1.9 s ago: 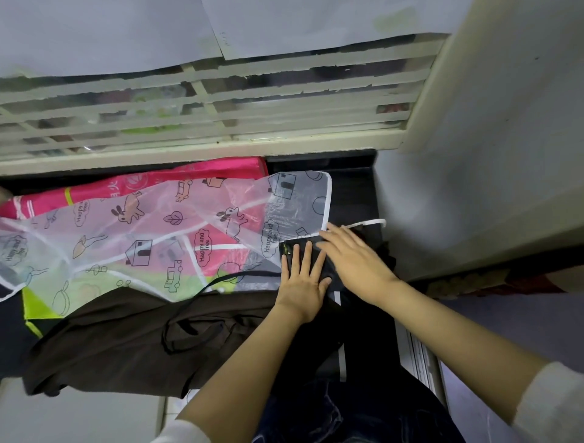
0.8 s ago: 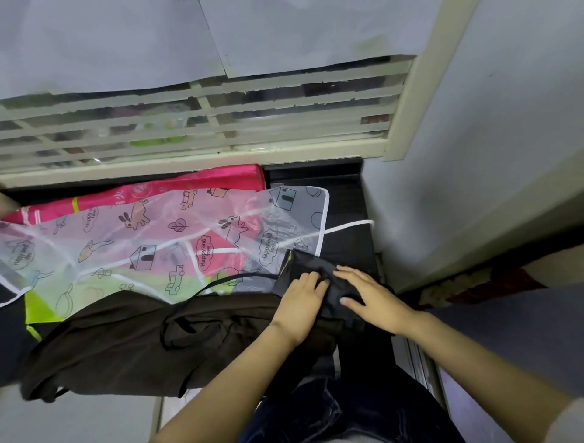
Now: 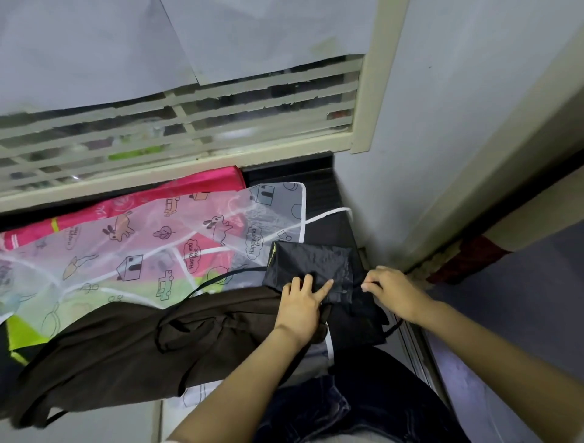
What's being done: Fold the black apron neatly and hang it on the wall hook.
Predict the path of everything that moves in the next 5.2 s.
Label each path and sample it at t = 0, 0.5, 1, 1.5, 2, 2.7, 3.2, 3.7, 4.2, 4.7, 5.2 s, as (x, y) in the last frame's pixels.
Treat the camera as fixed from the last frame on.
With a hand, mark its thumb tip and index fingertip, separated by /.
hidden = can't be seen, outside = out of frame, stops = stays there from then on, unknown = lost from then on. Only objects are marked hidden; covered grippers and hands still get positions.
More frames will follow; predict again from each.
black apron: (312, 271) (314, 267) (315, 270) (313, 265) (312, 264) (327, 261) (340, 270) (347, 284) (350, 279) (348, 275) (346, 274)
left hand: (311, 330)/(325, 295) (349, 283)/(341, 283) (333, 313)/(328, 286) (338, 300)/(333, 282) (292, 262)/(278, 234) (294, 265)/(286, 267) (297, 287)/(302, 269) (312, 293)/(336, 280) (321, 290)/(319, 289) (330, 272)/(316, 281) (319, 261)/(318, 270)
right hand: (361, 283)/(366, 289) (321, 262)/(327, 265) (359, 241)/(360, 238) (332, 274)/(325, 257) (327, 271)/(325, 241) (343, 283)/(317, 248) (367, 296)/(336, 264) (367, 308)/(347, 288) (368, 290)/(382, 301) (359, 269)/(370, 276) (356, 264)/(372, 266)

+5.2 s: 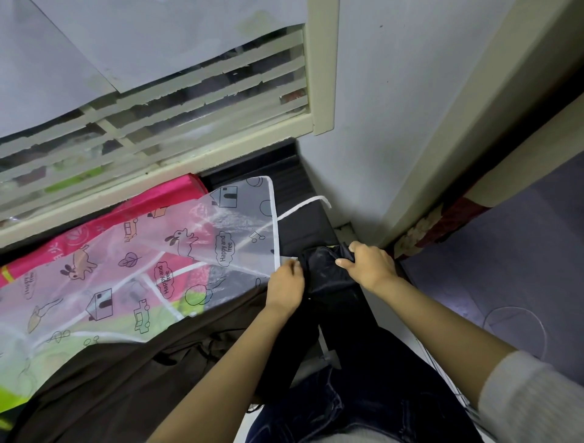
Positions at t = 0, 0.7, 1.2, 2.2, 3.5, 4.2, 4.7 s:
black apron: (328, 269) (332, 268) (325, 268) (327, 270) (343, 271) (358, 260) (356, 249)
left hand: (298, 261)/(299, 269) (313, 239)/(311, 230) (325, 306)/(321, 313) (329, 288)/(329, 302) (314, 281)/(327, 279) (337, 248)/(343, 248) (319, 270)/(320, 279)
right hand: (337, 256)/(354, 254) (338, 255)/(354, 248) (338, 254)/(346, 239) (339, 261)/(334, 234) (341, 258)/(339, 249) (357, 245)/(344, 249) (351, 237)/(353, 238)

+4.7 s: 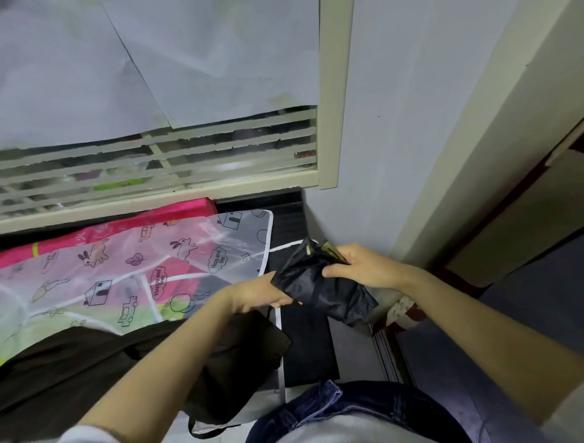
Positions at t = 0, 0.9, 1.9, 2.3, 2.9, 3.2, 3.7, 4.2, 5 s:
black apron: (324, 284) (335, 295) (318, 285) (287, 271) (282, 262) (298, 281) (280, 249) (281, 255) (272, 252)
left hand: (290, 298)/(287, 303) (324, 289)/(313, 275) (294, 277)/(301, 269) (273, 253)/(268, 249) (262, 247)/(258, 245) (283, 263)/(285, 261) (256, 240)/(254, 237) (259, 247)/(253, 244) (253, 239)/(257, 232)
right hand: (320, 271)/(324, 274) (316, 291)/(330, 285) (301, 252)/(311, 250) (300, 260)/(298, 268) (306, 268)/(315, 280) (305, 193)/(301, 199) (297, 235)/(301, 226) (299, 261)/(299, 242) (296, 268)/(288, 230)

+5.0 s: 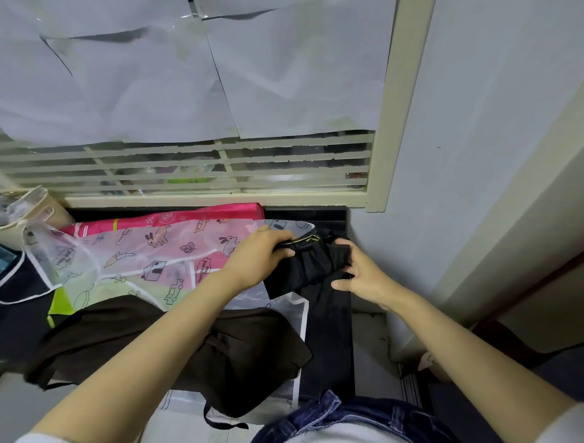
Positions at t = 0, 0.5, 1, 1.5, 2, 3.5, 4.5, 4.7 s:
black apron: (308, 263) (315, 231) (308, 220) (292, 240) (305, 267) (264, 301) (253, 309) (252, 309)
left hand: (293, 247)/(297, 242) (297, 216)/(303, 219) (287, 203)/(296, 205) (275, 227)/(284, 218) (275, 262)/(290, 258) (241, 288)/(243, 294) (212, 304)/(222, 300) (211, 295)/(238, 280)
right hand: (328, 284)/(327, 245) (301, 266)/(300, 260) (289, 260)/(291, 249) (319, 235)/(322, 214) (315, 284)/(295, 245) (269, 280)/(258, 289) (240, 281)/(243, 286) (247, 287)/(241, 296)

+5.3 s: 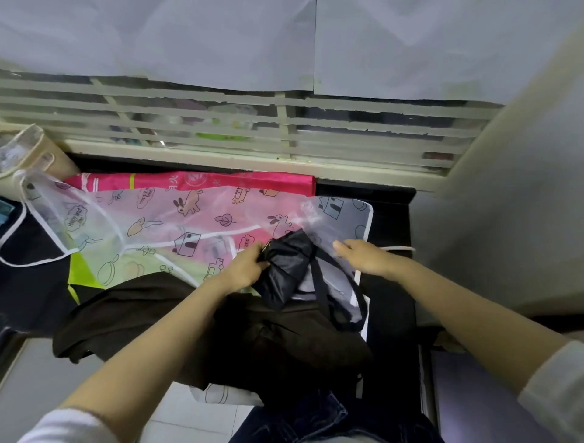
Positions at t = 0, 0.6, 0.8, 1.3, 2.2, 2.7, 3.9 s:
black apron: (288, 266) (273, 266) (269, 265) (300, 285) (315, 311) (311, 312) (317, 310)
left hand: (266, 262)/(268, 253) (251, 267)/(255, 257) (250, 266)/(249, 258) (280, 287)/(276, 275) (294, 302)/(299, 301) (284, 293)/(275, 302) (294, 281)/(307, 282)
right hand: (332, 243)/(336, 262) (294, 287)/(297, 269) (304, 281)/(302, 287) (306, 295)/(309, 303) (312, 286)/(300, 290) (304, 296)/(299, 303) (303, 296)/(296, 308)

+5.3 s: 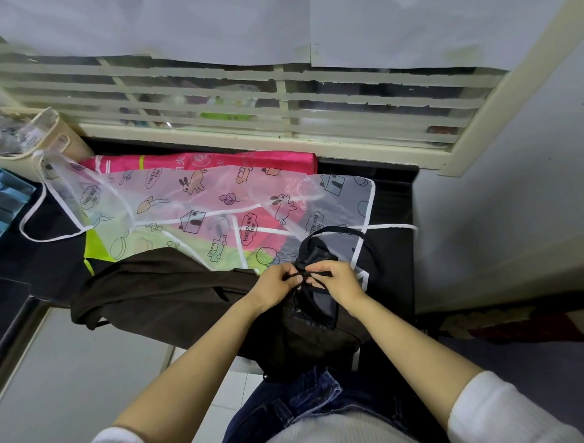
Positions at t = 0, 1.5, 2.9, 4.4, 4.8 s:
black apron: (316, 287) (317, 272) (311, 286) (304, 293) (301, 292)
left hand: (300, 276)/(296, 283) (296, 253)/(295, 269) (305, 269)/(314, 284) (287, 278)/(283, 285) (266, 269)/(271, 287)
right hand: (315, 280)/(308, 270) (347, 272)/(339, 276) (310, 252)/(306, 243) (290, 286)/(284, 287) (296, 287)/(295, 299)

